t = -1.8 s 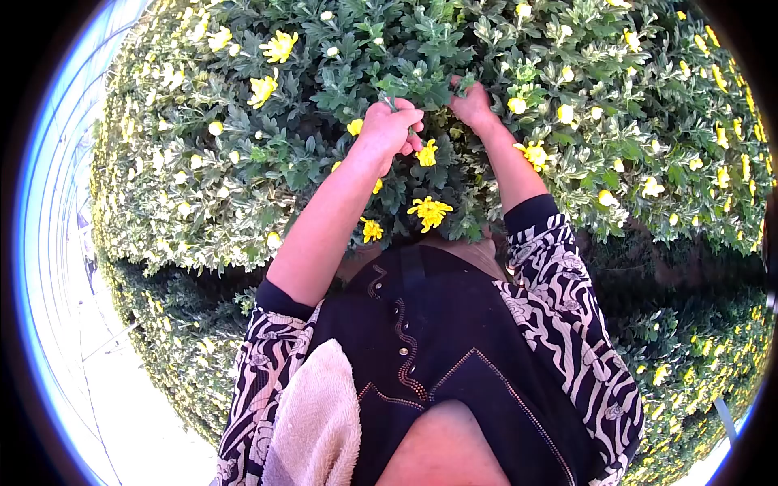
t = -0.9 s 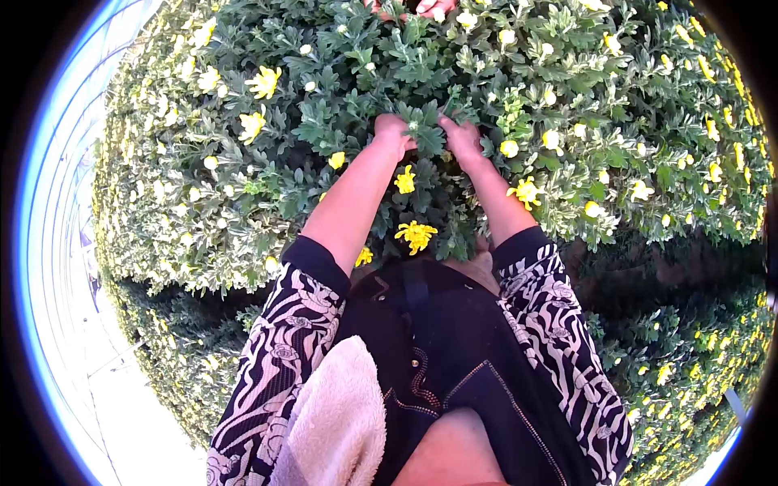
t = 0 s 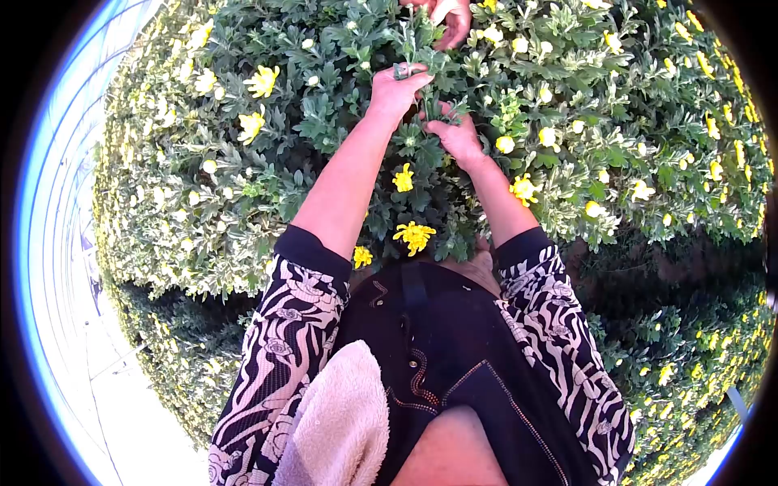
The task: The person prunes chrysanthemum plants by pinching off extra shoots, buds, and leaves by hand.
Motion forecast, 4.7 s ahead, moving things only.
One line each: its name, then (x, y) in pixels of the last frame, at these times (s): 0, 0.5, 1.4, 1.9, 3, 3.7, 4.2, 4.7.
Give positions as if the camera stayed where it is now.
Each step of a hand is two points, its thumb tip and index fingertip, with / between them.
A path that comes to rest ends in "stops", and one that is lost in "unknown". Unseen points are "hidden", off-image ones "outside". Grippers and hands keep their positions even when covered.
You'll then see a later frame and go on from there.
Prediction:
long leafy chrysanthemum shoot: (450, 113) (451, 107) (570, 278) hidden hidden hidden hidden hidden
left hand: (432, 74)/(426, 68) (411, 95)/(412, 96) (536, 309)/(563, 280) (499, 187)/(499, 173) (469, 127)/(461, 118) (464, 150)/(462, 140) (493, 132)/(491, 114) (479, 113)/(477, 107)
right hand: (426, 124)/(423, 111) (430, 113)/(430, 98) (540, 306)/(545, 289) (522, 232)/(520, 209) (476, 130)/(475, 120) (506, 139)/(508, 134) (499, 101)/(502, 83) (500, 110)/(502, 102)

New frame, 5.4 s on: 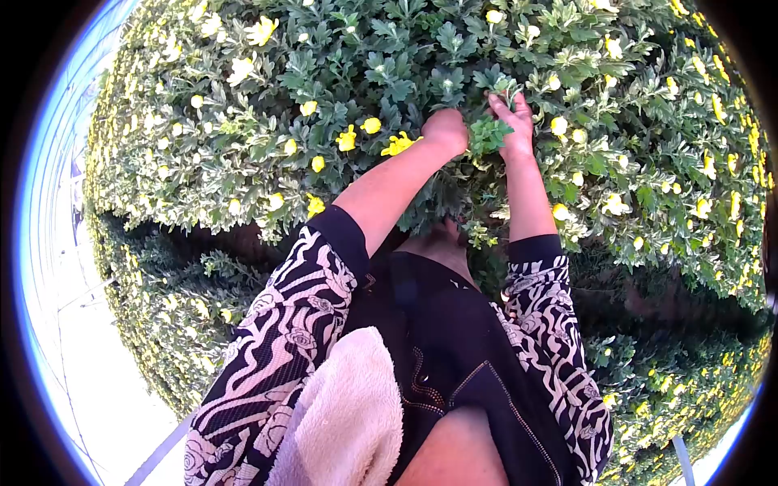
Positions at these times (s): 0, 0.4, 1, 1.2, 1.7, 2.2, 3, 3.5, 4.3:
small green leafy sprig: (503, 90) (507, 196) hidden hidden hidden hidden hidden hidden hidden
dark green side shoot: hidden hidden hidden hidden (272, 139) (298, 129) (263, 133) (270, 159) hidden
left hand: (459, 132)/(453, 129) (436, 227)/(424, 237) (228, 208)/(236, 191) (249, 162)/(256, 146) (259, 160)/(258, 143) (251, 166)/(254, 162) (249, 160)/(245, 147) (244, 169)/(246, 157) (232, 134)/(236, 127)
right hand: (490, 97)/(498, 91) (496, 193)/(487, 178) (275, 207)/(278, 199) (285, 148)/(291, 129) (268, 153)/(267, 140) (290, 144)/(293, 137) (252, 142)/(258, 133) (247, 131)/(266, 115) (292, 133)/(297, 129)

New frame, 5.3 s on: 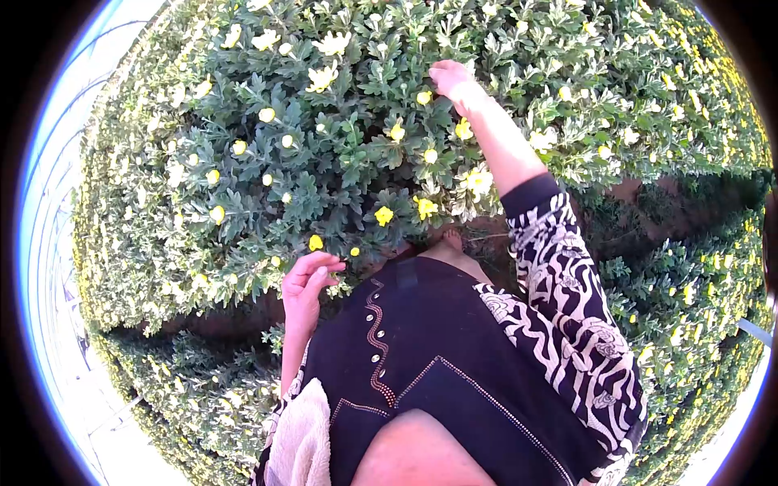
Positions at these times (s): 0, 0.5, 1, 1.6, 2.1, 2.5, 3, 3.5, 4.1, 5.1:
green leafy shoot: hidden hidden hidden hidden (471, 98) (463, 65) hidden hidden hidden hidden
left hand: (327, 271)/(331, 257) (340, 348)/(339, 340) (362, 343)/(361, 336) (371, 333)/(370, 326) (376, 329)/(374, 326) (344, 303)/(345, 297) (370, 266)/(368, 249) (355, 265)/(355, 257) (359, 262)/(359, 256) (334, 250)/(329, 237)
right hand: (429, 70)/(431, 67) (424, 53)/(419, 51) (434, 109)/(425, 111) (444, 122)/(434, 122) (446, 97)/(450, 102) (465, 103)/(454, 101) (388, 244)/(384, 230) (372, 238)/(372, 236) (390, 243)/(385, 227) (342, 222)/(348, 219)

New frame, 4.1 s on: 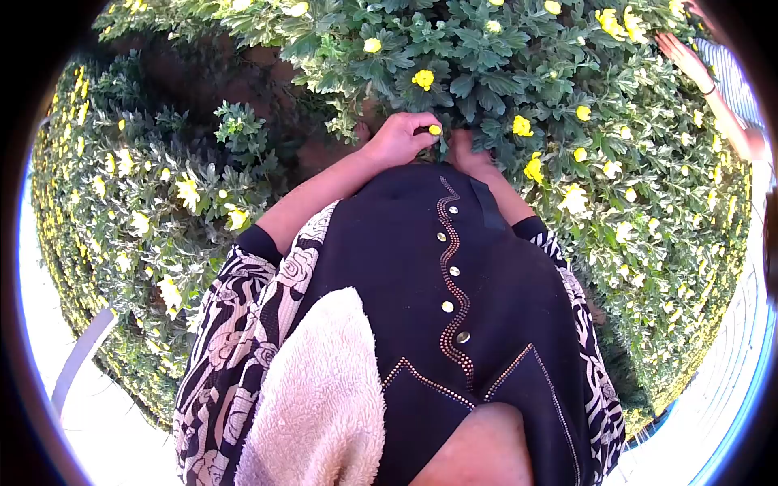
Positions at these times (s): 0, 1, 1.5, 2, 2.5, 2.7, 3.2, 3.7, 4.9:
thin green sprig: hidden hidden hidden hidden (379, 101) (337, 125) hidden hidden hidden
left hand: (435, 140)/(440, 133) (413, 99)/(424, 85) (415, 100)/(414, 94) (425, 37)/(424, 34) (389, 106)/(388, 99) (343, 125)/(342, 124) (311, 35)/(326, 29) (388, 29)/(404, 11) outside
right hand: (450, 147)/(456, 130) (445, 88)/(450, 91) (453, 61)/(472, 35) (440, 45)/(445, 32) (470, 49)/(482, 32) (449, 64)/(463, 63) (402, 68)/(406, 51) (410, 17)/(407, 24) outside

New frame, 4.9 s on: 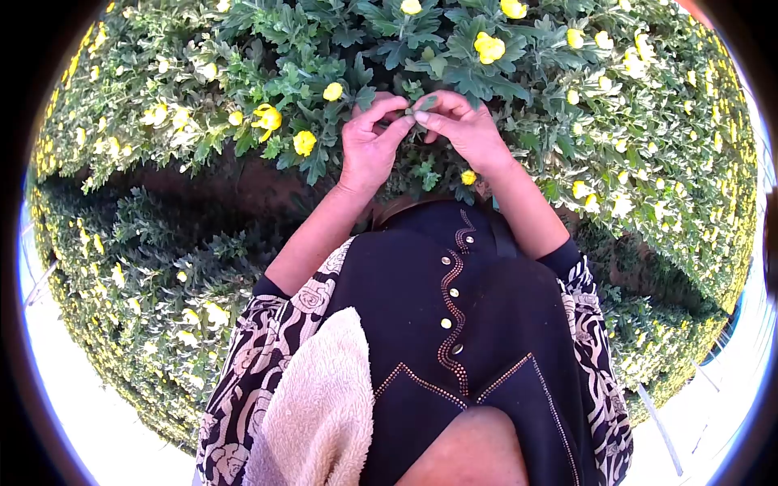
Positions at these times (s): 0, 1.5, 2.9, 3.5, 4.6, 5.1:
left hand: (407, 117)/(406, 102) (399, 191)/(400, 166) (404, 152)/(411, 149) (386, 119)/(386, 110) (389, 191)/(386, 185) (368, 177)/(356, 166)
right hand: (420, 115)/(416, 111) (492, 200)/(489, 194) (432, 190)/(426, 177) (447, 198)/(444, 188) (402, 151)/(407, 151) (381, 142)/(381, 136)

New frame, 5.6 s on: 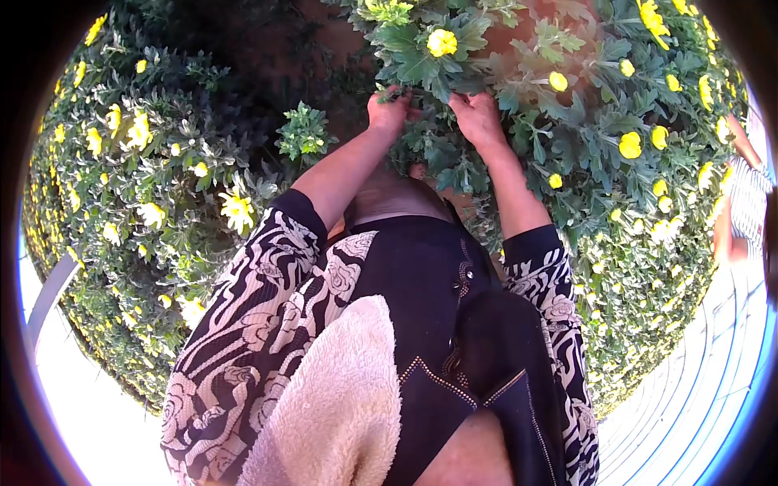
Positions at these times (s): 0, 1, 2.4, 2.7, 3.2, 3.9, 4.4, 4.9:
left hand: (410, 97)/(410, 92) (405, 115)/(405, 115) (412, 22)/(418, 22) (377, 42)/(379, 38) (373, 36)/(381, 34) outside outside outside
right hand: (445, 96)/(445, 84) (448, 98)/(447, 92) (437, 15)/outside (443, 58)/(451, 44) (447, 10)/(458, 11) outside (478, 20)/(483, 21) outside

